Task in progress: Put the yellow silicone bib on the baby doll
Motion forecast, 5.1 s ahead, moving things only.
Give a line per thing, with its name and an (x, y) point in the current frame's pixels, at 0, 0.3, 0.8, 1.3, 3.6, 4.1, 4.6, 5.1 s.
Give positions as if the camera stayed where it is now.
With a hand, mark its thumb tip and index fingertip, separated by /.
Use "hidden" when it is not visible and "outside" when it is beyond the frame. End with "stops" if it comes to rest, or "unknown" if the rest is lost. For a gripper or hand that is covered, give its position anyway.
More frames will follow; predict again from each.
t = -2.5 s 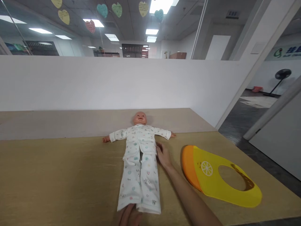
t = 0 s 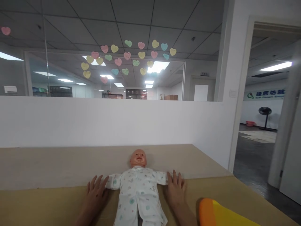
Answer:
left hand: (101, 189)/(107, 179) (103, 190)/(108, 180) (105, 189)/(109, 179) (106, 184)/(108, 182) unknown
right hand: (172, 188)/(168, 174) (165, 188)/(160, 176) (165, 188)/(161, 177) (165, 188)/(161, 176) (174, 181)/(174, 174) stops

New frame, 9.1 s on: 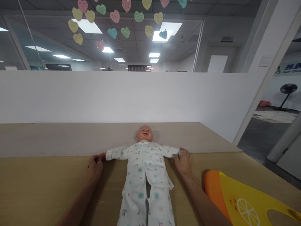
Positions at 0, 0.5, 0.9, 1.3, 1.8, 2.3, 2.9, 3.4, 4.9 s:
left hand: (99, 157)/(101, 157) (98, 158)/(99, 157) (102, 157)/(102, 156) (105, 159)/(105, 157) (103, 159)/(103, 158) (105, 158)/(104, 158) (105, 158)/(105, 155) (102, 158)/(102, 155) (101, 158)/(102, 156)

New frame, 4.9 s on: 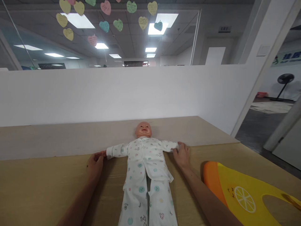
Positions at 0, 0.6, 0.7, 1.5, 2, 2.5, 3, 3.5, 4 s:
left hand: (102, 157)/(103, 154) (105, 157)/(105, 153) (105, 157)/(106, 153) (113, 157)/(113, 151) (118, 162)/(116, 166) (115, 161)/(114, 167) (121, 162)/(120, 169) (122, 176)/(116, 181) (125, 175)/(127, 171)
right hand: (176, 148)/(177, 144) (175, 149)/(177, 144) (175, 149)/(177, 144) (173, 150)/(172, 145) (168, 156)/(166, 159) (171, 153)/(169, 155) (169, 154)/(167, 156) (168, 153)/(167, 156) (169, 151)/(170, 154)

